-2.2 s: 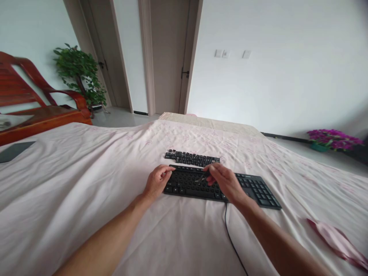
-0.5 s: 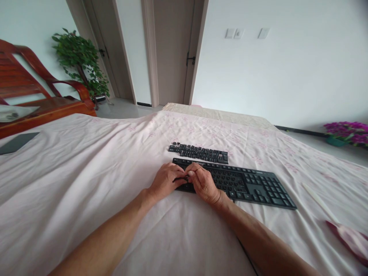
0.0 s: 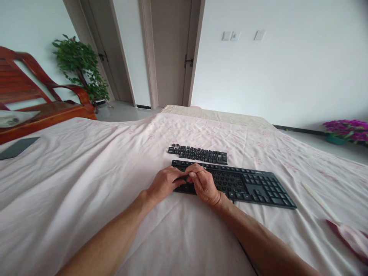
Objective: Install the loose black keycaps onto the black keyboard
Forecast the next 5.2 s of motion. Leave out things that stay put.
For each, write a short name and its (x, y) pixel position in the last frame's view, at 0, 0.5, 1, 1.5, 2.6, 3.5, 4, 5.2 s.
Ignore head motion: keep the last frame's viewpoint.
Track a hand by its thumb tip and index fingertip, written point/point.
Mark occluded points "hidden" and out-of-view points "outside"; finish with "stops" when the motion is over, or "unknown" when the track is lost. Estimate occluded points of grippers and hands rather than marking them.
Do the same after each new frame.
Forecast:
small metal keycap puller: (186, 176) (186, 172) (190, 169) (189, 170) (187, 173) (172, 174) (177, 177) hidden
black keycap: hidden (177, 173) (166, 159) (175, 156) (172, 155) (176, 155) stops
black keycap: hidden hidden hidden hidden hidden hidden (177, 179) (168, 155)
left hand: (185, 182)/(186, 179) (179, 178)/(184, 171) (166, 159)/(167, 157) (174, 155)/(175, 154) (172, 155)/(173, 155) (178, 183)/(178, 178) (179, 180)/(179, 177) (166, 156)/(168, 155)
right hand: (192, 174)/(187, 178) (195, 170)/(189, 171) (200, 166)/(193, 168) (198, 165)/(192, 167) (192, 167)/(192, 164) (175, 172)/(175, 173) (184, 174)/(182, 174) (227, 146)/(222, 144)

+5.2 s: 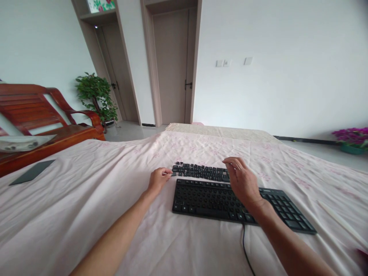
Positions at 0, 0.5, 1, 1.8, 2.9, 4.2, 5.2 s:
black keycap: (178, 163) (178, 163) (178, 163) (176, 163) (180, 175) (178, 174) (177, 183)
left hand: (170, 175)/(172, 174) (169, 174)/(170, 173) (172, 178)/(174, 179) (173, 179)/(175, 181) (179, 177)/(180, 173) (175, 175)/(175, 164) (167, 181)/(170, 179)

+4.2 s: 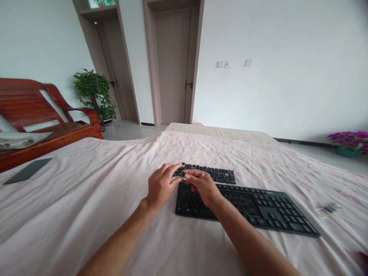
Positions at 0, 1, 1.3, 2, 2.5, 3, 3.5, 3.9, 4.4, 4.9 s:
black keycap: (182, 175) (180, 184) (180, 184) (180, 185) hidden hidden hidden hidden hidden hidden
black keycap: (183, 164) (183, 164) (183, 164) (183, 164) (183, 164) (182, 163) (175, 168) (178, 173) (182, 176) (186, 185)
left hand: (179, 176)/(180, 165) (170, 181)/(173, 180) (170, 182)/(173, 180) (170, 183)/(173, 180) (169, 181)/(173, 180) (170, 180)/(173, 180) (170, 168)/(172, 168) (175, 172)/(177, 171) (179, 176)/(181, 175) (177, 180)/(178, 180)
right hand: (185, 176)/(183, 174) (181, 188)/(180, 188) (181, 187)/(182, 191) (185, 193)/(180, 192) (188, 159)/(187, 160) (182, 163)/(182, 164) (174, 169)/(173, 164) (179, 174)/(175, 169) (185, 177)/(181, 174) (188, 187)/(187, 185)

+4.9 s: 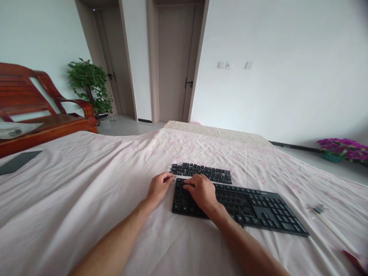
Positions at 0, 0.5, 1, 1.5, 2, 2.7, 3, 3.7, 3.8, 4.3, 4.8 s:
black keycap: (184, 164) (184, 164) (184, 164) (184, 164) (184, 164) (184, 164) (184, 162) (182, 162) (182, 163) (188, 185) (187, 186)
right hand: (186, 186)/(185, 183) (184, 187)/(184, 186) (184, 187)/(184, 188) (184, 187)/(185, 191) (184, 194)/(182, 193) (190, 162)/(186, 162) (187, 161)/(185, 162) (183, 162)/(182, 161) (184, 163)/(183, 162) (190, 186)/(188, 186) (188, 187)/(187, 190)

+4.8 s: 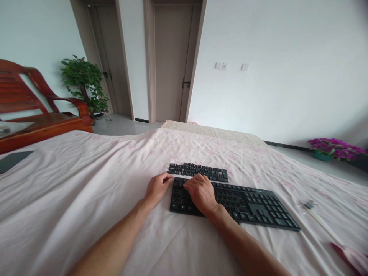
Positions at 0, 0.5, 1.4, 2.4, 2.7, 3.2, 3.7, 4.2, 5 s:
black keycap: (185, 163) (185, 163) (187, 163) (185, 160) (190, 177) (190, 184) (190, 184) (189, 185) hidden
right hand: (186, 186)/(185, 189) (187, 187)/(184, 189) (191, 165)/(186, 165) (186, 161)/(185, 159) (192, 176)/(190, 175) (191, 187)/(190, 189) (191, 185)/(189, 190) (199, 183)/(189, 185) (191, 163)/(190, 163)

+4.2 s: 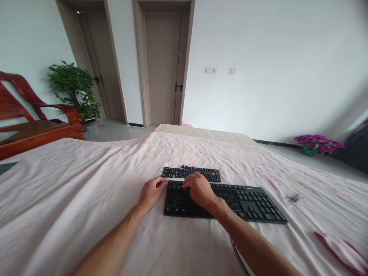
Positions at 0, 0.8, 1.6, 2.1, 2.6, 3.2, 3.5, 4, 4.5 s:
black keycap: (183, 166) (183, 166) (182, 163) (193, 185) (191, 187) (189, 188) stops
left hand: (166, 183)/(168, 183) (165, 182)/(168, 182) (166, 182)/(168, 183) (167, 183)/(168, 183) (165, 184)/(168, 182) (160, 184)/(164, 176) (164, 182)/(164, 175) (162, 183)/(164, 179) (163, 182)/(163, 180)
right hand: (192, 185)/(182, 188) (184, 165)/(184, 165) (183, 163)/(183, 164) (194, 187)/(192, 186) (192, 190)/(190, 189) (190, 190)/(189, 190) (189, 189)/(189, 190) (191, 188)/(190, 193) (190, 190)/(190, 194)

